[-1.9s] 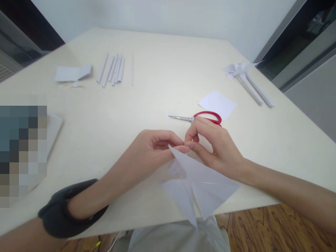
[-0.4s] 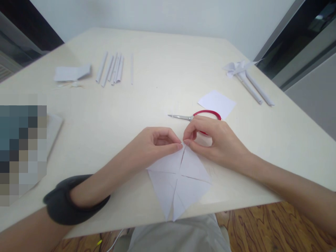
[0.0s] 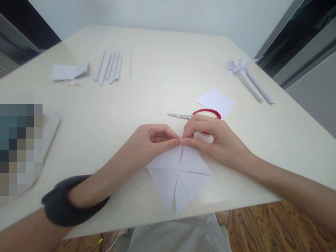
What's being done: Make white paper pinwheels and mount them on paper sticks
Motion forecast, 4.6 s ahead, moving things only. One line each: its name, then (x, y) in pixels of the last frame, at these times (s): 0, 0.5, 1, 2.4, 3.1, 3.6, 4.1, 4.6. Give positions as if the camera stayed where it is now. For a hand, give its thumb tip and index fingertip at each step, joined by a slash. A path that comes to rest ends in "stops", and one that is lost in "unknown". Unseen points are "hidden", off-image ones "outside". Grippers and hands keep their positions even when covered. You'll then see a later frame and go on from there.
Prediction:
white paper square with diagonal cuts: (178, 172) (177, 172) (179, 180) (167, 172) (164, 156) (165, 154) (174, 150) (179, 173)
left hand: (182, 142)/(180, 146) (182, 145)/(183, 149) (183, 147)/(184, 152) (185, 142)/(182, 145) (169, 125)/(169, 128) (166, 123)/(166, 125) (167, 122)/(170, 119) (183, 146)/(185, 147)
right hand: (184, 140)/(187, 145) (185, 144)/(189, 144) (189, 145)/(187, 146) (185, 139)/(188, 142) (193, 160)/(188, 145) (190, 154)/(195, 144) (202, 131)/(199, 131) (191, 142)/(189, 142)

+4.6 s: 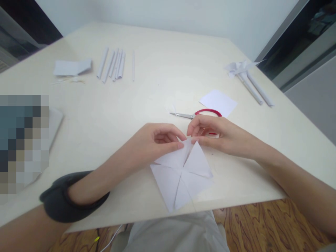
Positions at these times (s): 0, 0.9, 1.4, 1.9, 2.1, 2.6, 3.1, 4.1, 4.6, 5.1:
white paper square with diagonal cuts: (182, 170) (182, 165) (179, 165) (179, 179) (179, 181) (182, 179) (183, 177) (166, 163) (167, 153) (181, 159)
red-handled scissors: (195, 116) (195, 116) (195, 116) (195, 116) (195, 116) (195, 116) (195, 116) (199, 117) (201, 125) (192, 129)
left hand: (186, 143)/(188, 145) (188, 139)/(188, 146) (183, 134)/(186, 140) (187, 147)/(186, 151) (189, 150)/(187, 150) (186, 143)/(186, 146) (187, 144)/(186, 146) (176, 124)/(176, 128) (170, 119)/(168, 121) (171, 122)/(171, 123)
right hand: (194, 140)/(191, 140) (195, 139)/(192, 145) (199, 138)/(182, 137) (196, 144)/(189, 149) (195, 147)/(190, 151) (188, 143)/(191, 141) (188, 143)/(192, 143) (209, 127)/(210, 124) (194, 148)/(210, 127) (190, 145)/(199, 132)

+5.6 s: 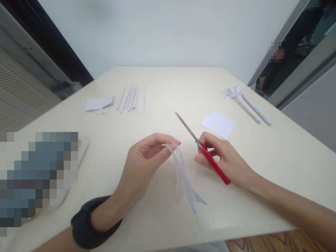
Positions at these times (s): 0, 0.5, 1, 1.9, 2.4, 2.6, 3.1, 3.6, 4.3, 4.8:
white paper square with diagonal cuts: (183, 176) (182, 160) (185, 165) (195, 183) (200, 191) (200, 191) (183, 185) (184, 183) (177, 173) (179, 185)
red-handled scissors: (202, 147) (209, 129) (217, 126) (222, 127) (212, 142) (211, 144) (198, 151) (198, 153) (198, 149) (197, 152)
left hand: (175, 145)/(175, 148) (164, 143)/(164, 146) (169, 142)/(169, 144) (186, 156)/(186, 156) (192, 159)/(191, 160) (190, 159)/(191, 162) (179, 152)/(181, 151) (178, 152)/(181, 151) (164, 142)/(167, 143) (175, 150)/(178, 150)
right hand: (192, 160)/(205, 156) (201, 153)/(201, 144) (202, 145)/(208, 137) (201, 151)/(213, 139) (194, 159)/(205, 147) (193, 161)/(204, 148) (191, 168)/(205, 156) (193, 169)/(204, 157) (194, 162)/(204, 153) (191, 165)/(201, 154)

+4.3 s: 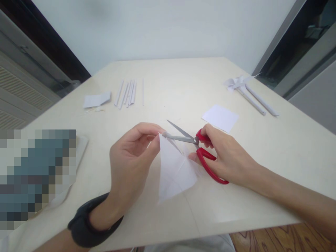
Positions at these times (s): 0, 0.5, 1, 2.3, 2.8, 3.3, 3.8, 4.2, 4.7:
white paper square with diagonal cuts: (176, 168) (178, 181) (174, 183) (174, 182) (180, 175) (179, 156) (189, 158) (189, 160) (197, 171)
red-handled scissors: (198, 143) (197, 146) (197, 149) (198, 151) (205, 141) (210, 136) (224, 125) (237, 121) (237, 126)
left hand: (162, 137)/(165, 137) (174, 145)/(177, 144) (175, 148)/(178, 148) (181, 147)/(182, 149) (174, 141)/(175, 143) (165, 136)/(164, 140) (174, 149)/(174, 150) (173, 149)/(173, 151) (180, 148)/(183, 140)
right hand: (195, 157)/(205, 147) (192, 160)/(202, 148) (194, 162)/(201, 149) (196, 161)/(205, 153) (195, 157)/(210, 148) (195, 162)/(201, 146) (201, 147)/(213, 137) (206, 141)/(223, 133) (203, 151)/(220, 139)

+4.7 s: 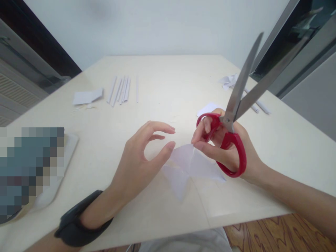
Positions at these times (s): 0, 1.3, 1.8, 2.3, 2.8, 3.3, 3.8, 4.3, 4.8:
white paper square with diagonal cuts: (189, 168) (176, 171) (176, 175) (179, 179) (174, 180) (149, 161) (160, 160) (162, 163) (165, 164)
red-handled scissors: (229, 122) (193, 143) (192, 147) (191, 149) (191, 148) (202, 127) (203, 127) (208, 144) (205, 149)
left hand: (173, 146)/(176, 137) (167, 146)/(169, 146) (165, 151)/(171, 149) (169, 151)/(172, 151) (170, 149)/(171, 149) (160, 133)/(158, 134) (157, 135)/(157, 132) (161, 140)/(162, 136) (163, 143)/(164, 139)
right hand: (195, 148)/(212, 135) (190, 159)/(198, 148) (189, 158)/(195, 144) (187, 162)/(195, 148) (187, 163)/(201, 152) (191, 153)/(198, 142) (192, 155)/(197, 143) (189, 165)/(196, 146) (193, 164)/(198, 150)

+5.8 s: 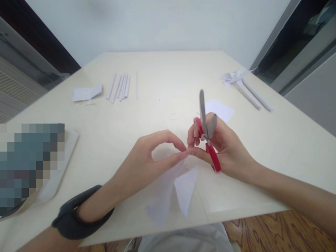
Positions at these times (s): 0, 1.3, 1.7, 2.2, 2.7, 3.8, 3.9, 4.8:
white paper square with diagonal cuts: (173, 183) (188, 193) (177, 184) (177, 175) (182, 183) (176, 181) (175, 181) (179, 178)
red-handled scissors: (208, 139) (202, 126) (201, 126) (193, 144) (193, 144) (192, 144) (192, 144) (196, 139)
left hand: (184, 151)/(184, 150) (185, 164)/(185, 163) (180, 155)/(181, 157) (167, 140)/(164, 140) (172, 145)/(169, 142) (175, 144)/(175, 145) (176, 144)/(174, 145) (175, 141)/(175, 142)
right hand: (188, 155)/(197, 137) (196, 138)/(201, 131) (195, 140)/(202, 133) (192, 157)/(197, 141) (193, 153)/(200, 141) (190, 155)/(198, 141) (189, 156)/(198, 141) (190, 146)/(206, 142)

